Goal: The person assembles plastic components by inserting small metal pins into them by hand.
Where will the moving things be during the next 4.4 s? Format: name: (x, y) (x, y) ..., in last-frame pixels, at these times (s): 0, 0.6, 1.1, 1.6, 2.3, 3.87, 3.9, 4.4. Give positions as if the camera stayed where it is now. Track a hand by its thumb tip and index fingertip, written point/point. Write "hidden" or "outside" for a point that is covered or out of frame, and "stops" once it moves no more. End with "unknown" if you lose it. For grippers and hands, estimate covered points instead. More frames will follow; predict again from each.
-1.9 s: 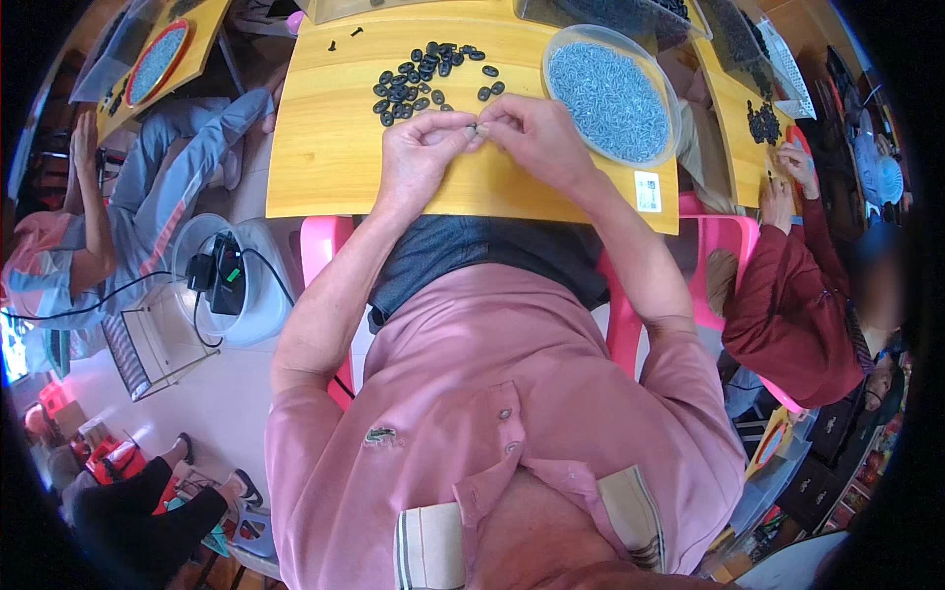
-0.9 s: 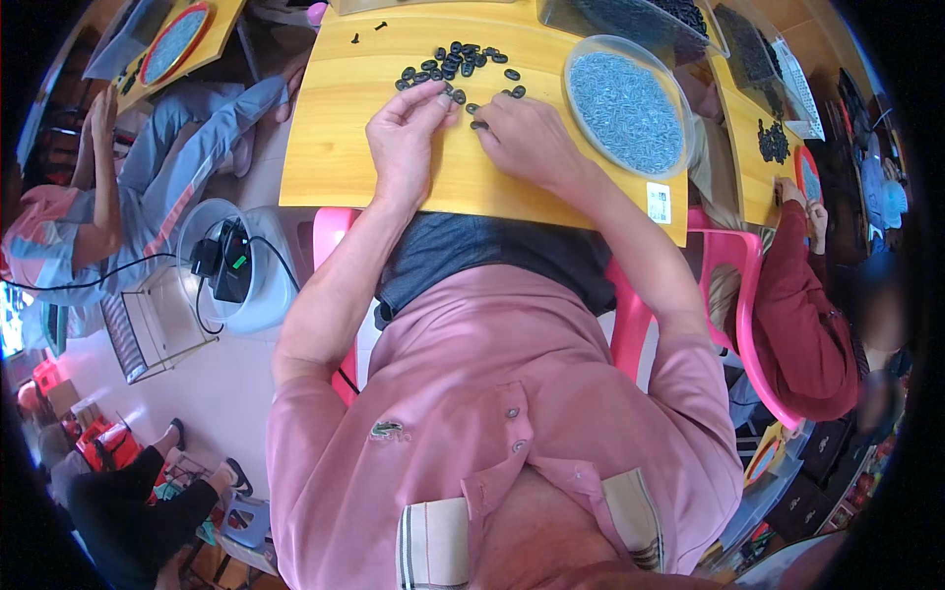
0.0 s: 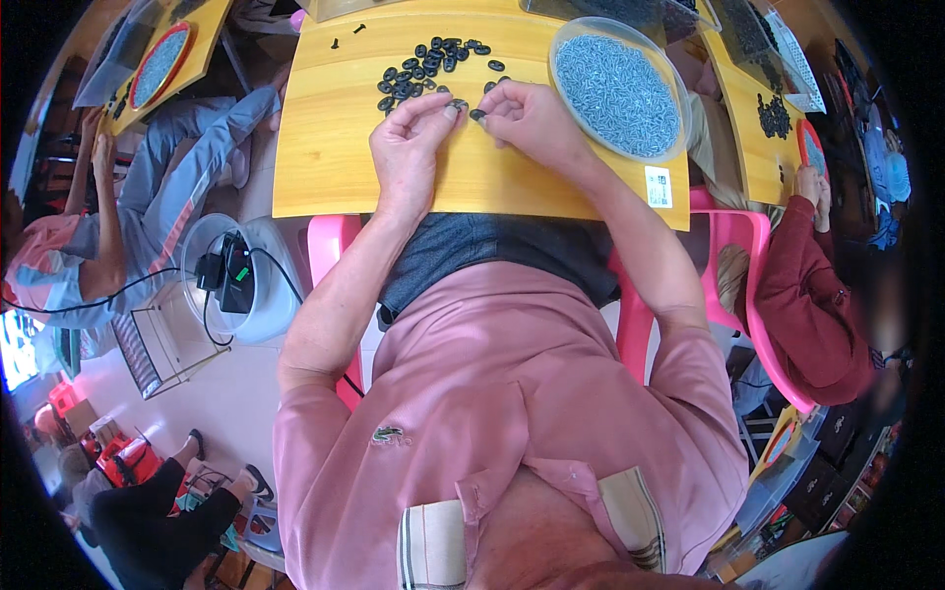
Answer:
black oval plastic piece: (477, 114) (481, 105) (478, 103) (473, 110) (473, 111) outside outside hidden
left hand: (450, 111)/(449, 97) (459, 116)/(459, 102) (456, 115)/(457, 102) (462, 116)/(463, 105) (461, 116)/(462, 106) (454, 101)/(455, 121) (439, 93)/(448, 120) (357, 80)/(375, 75)
right hand: (487, 120)/(484, 113) (484, 111)/(478, 99) (488, 107)/(476, 95) (483, 109)/(472, 101) (483, 109)/(476, 102) outside outside (468, 74)/(462, 73)

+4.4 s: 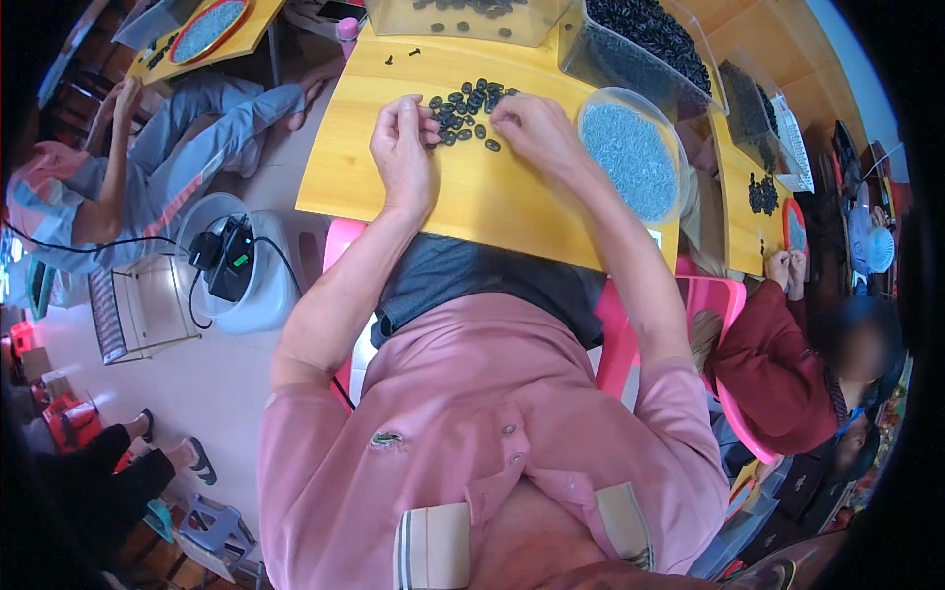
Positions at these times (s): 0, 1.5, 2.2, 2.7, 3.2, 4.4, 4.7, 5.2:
left hand: (407, 100)/(423, 100) (489, 149)/(491, 140) (469, 143)/(471, 131) (475, 150)/(476, 138) (474, 148)/(478, 136) stops
right hand: (504, 120)/(499, 118) (509, 144)/(505, 133) (569, 130)/(565, 124) (634, 143)/(634, 137) (627, 142)/(629, 138) (635, 142)/(638, 138) (636, 136)/(638, 133) (633, 135)/(638, 124)

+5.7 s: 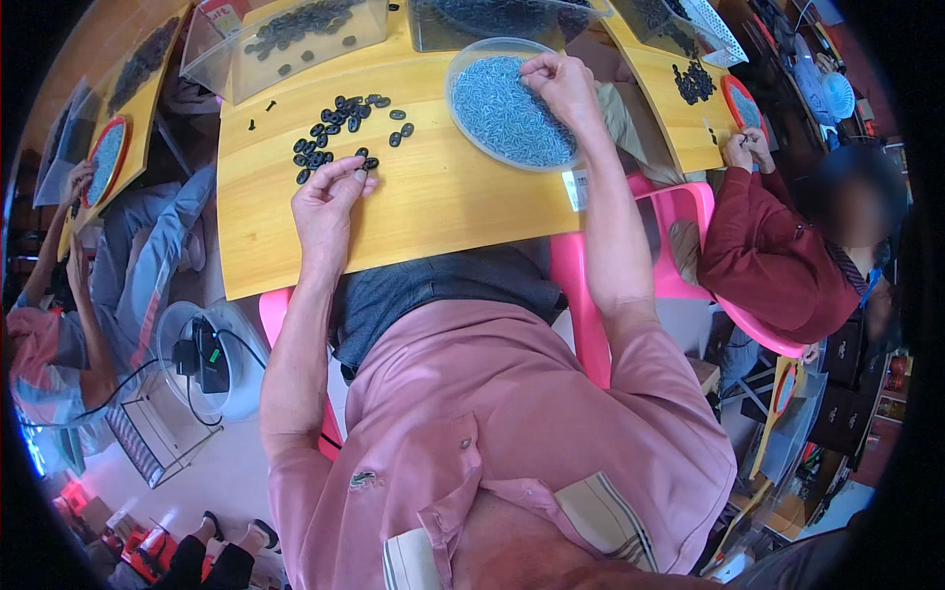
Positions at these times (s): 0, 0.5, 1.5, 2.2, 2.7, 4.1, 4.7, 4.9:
left hand: (359, 173)/(362, 159) (360, 173)/(364, 159) (360, 172)/(356, 158) (355, 169)/(353, 155) (377, 177)/(377, 162) (379, 176)/(378, 162) (330, 160)/(326, 148) (341, 162)/(337, 150)
right hand: (529, 76)/(529, 70) (525, 75)/(534, 76) (407, 159)/(403, 153) (408, 209)/(409, 204) (398, 163)/(394, 157) (407, 170)/(401, 157) (380, 159)/(383, 153) (383, 166)/(386, 155)

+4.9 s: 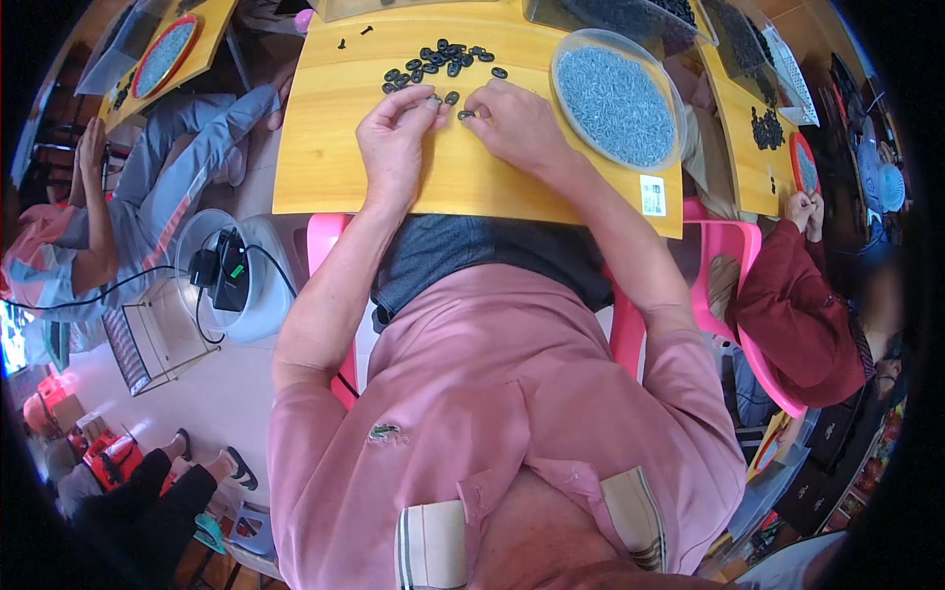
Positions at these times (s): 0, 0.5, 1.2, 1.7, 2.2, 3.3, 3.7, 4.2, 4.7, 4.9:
black oval plastic piece: (465, 114) (479, 116) (479, 107) (478, 110) (474, 115) (479, 132) (479, 133) (487, 133) hidden hidden
left hand: (433, 102)/(432, 90) (450, 112)/(451, 102) (459, 118)/(459, 106) (461, 120)/(461, 109) (463, 120)/(465, 109) (486, 147)/(481, 118) (488, 146)/(476, 126) (493, 146)/(481, 126) (496, 162)/(477, 157) (496, 162)/(479, 157)
right hand: (472, 119)/(476, 110) (482, 121)/(484, 113) (491, 110)/(483, 103) (488, 109)/(483, 104) (486, 113)/(480, 107) (487, 125)/(488, 110) (486, 130)/(488, 116) (494, 128)/(493, 119) (474, 15)/(466, 10) (455, 76)/(450, 69)

